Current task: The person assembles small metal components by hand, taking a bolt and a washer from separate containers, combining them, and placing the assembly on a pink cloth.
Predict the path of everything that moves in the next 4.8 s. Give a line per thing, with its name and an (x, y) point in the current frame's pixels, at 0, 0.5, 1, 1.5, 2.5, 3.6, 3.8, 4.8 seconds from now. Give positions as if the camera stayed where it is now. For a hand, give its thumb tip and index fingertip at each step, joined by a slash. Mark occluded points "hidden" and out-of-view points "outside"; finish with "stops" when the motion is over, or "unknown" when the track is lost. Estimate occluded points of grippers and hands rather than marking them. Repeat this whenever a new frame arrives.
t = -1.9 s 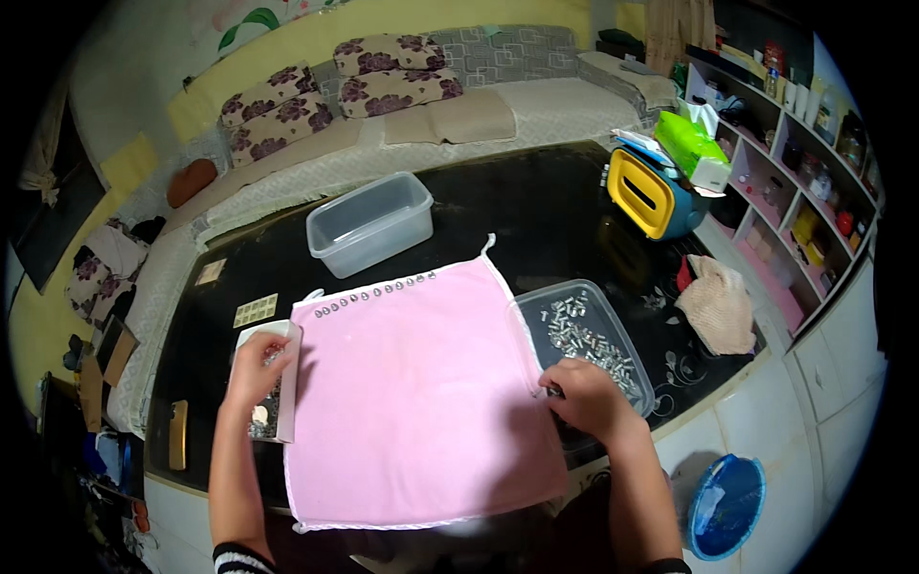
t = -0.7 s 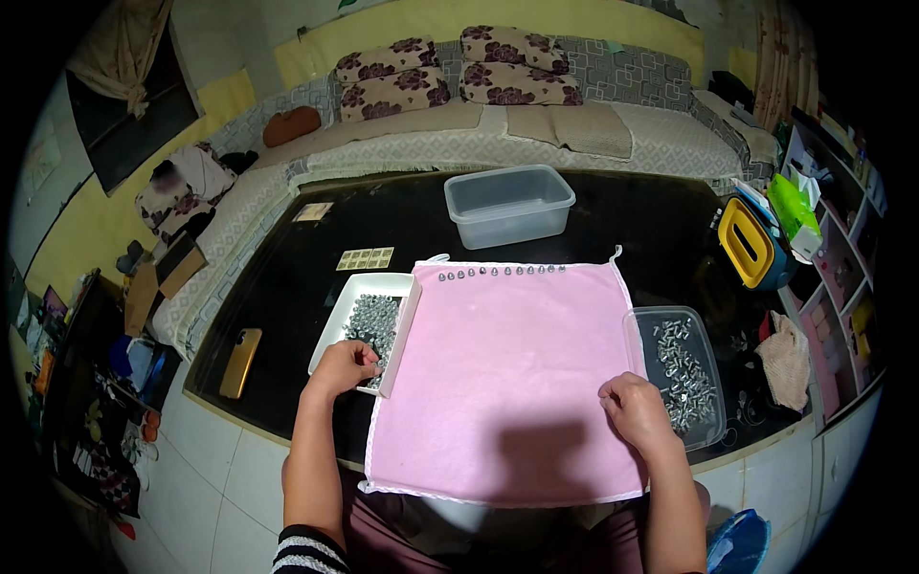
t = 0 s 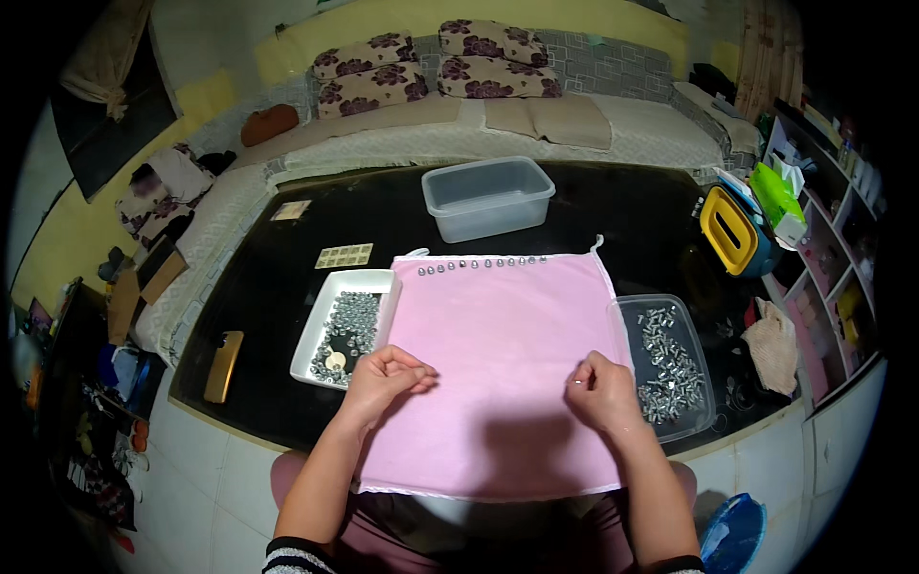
small silver bolt: (577, 383) (524, 408) (504, 401) (494, 397) stops
left hand: (420, 368)/(419, 365) (482, 399)/(493, 391) (485, 399)/(494, 390) (485, 399)/(492, 390) (483, 398)/(487, 385) stops
right hand: (576, 382)/(582, 382) (515, 415)/(519, 405) (507, 406)/(511, 399) (498, 402)/(503, 399) (495, 400)/(497, 393) (499, 394)/(494, 392) (499, 391)/(494, 396) (498, 388)/(499, 418)

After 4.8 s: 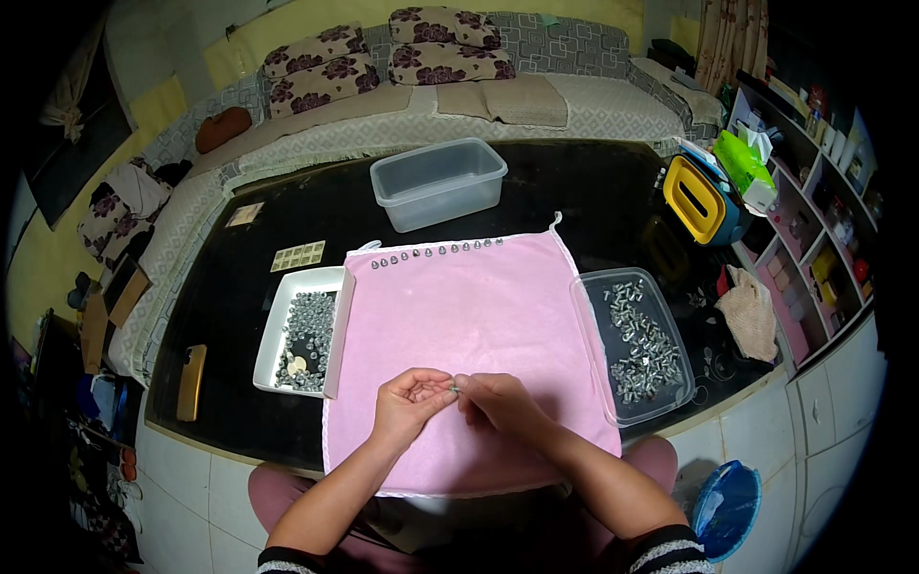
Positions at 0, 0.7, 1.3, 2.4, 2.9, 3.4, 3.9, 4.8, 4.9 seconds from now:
right hand: (463, 380)/(467, 410) (464, 380)/(466, 399) (463, 384)/(465, 396) stops

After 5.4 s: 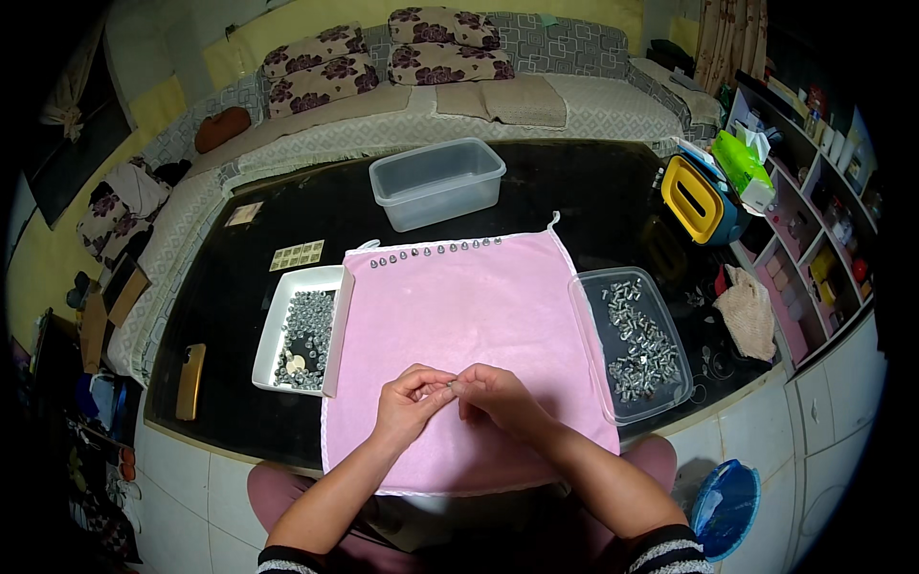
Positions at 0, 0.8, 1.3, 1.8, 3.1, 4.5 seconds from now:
small silver bolt: (454, 385) (456, 385) (463, 391) (469, 397) (493, 240) (509, 239)
small silver washer nut: (451, 385) (452, 386) (459, 392) (466, 398) (494, 242) (509, 243)
left hand: (453, 390)/(453, 380) (454, 391)/(454, 381) (452, 397)/(452, 386) (460, 403)/(462, 394) (500, 247)/(495, 242) (312, 357)/(305, 353)
right hand: (458, 381)/(458, 395) (461, 379)/(462, 399) (457, 382)/(459, 414) (607, 306)/(602, 289) (532, 380)/(531, 379) (487, 385)/(487, 382)

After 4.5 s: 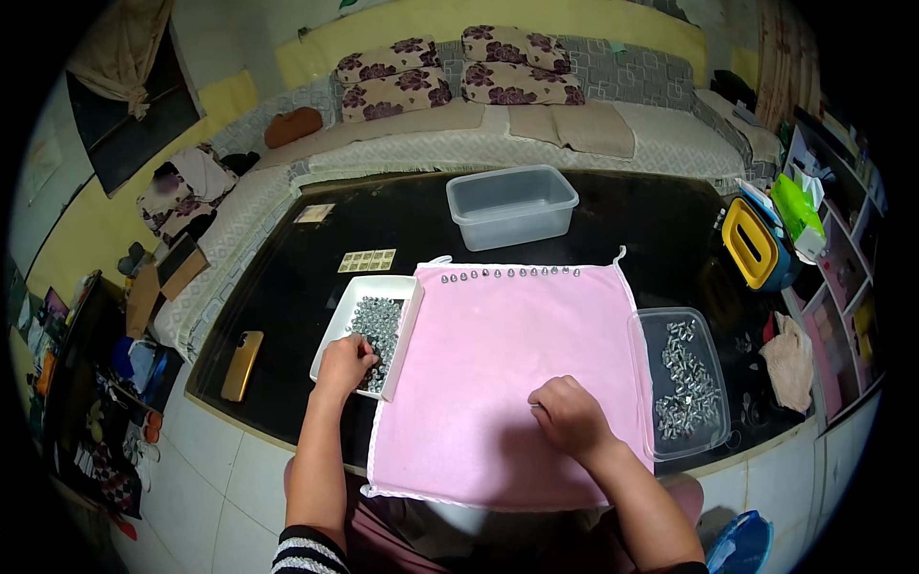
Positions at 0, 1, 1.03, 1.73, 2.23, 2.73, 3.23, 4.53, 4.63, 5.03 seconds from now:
small silver bolt: (536, 405) (505, 405) (505, 405) (507, 396) stops
left hand: (372, 359)/(366, 355) (494, 406)/(500, 399) (494, 406)/(500, 398) (496, 403)/(498, 390) stops
right hand: (541, 408)/(542, 405) (508, 406)/(510, 402) (508, 406)/(511, 401) (512, 399)/(508, 393) (512, 395)/(506, 395) (513, 395)/(508, 399) (511, 393)/(511, 413) stops

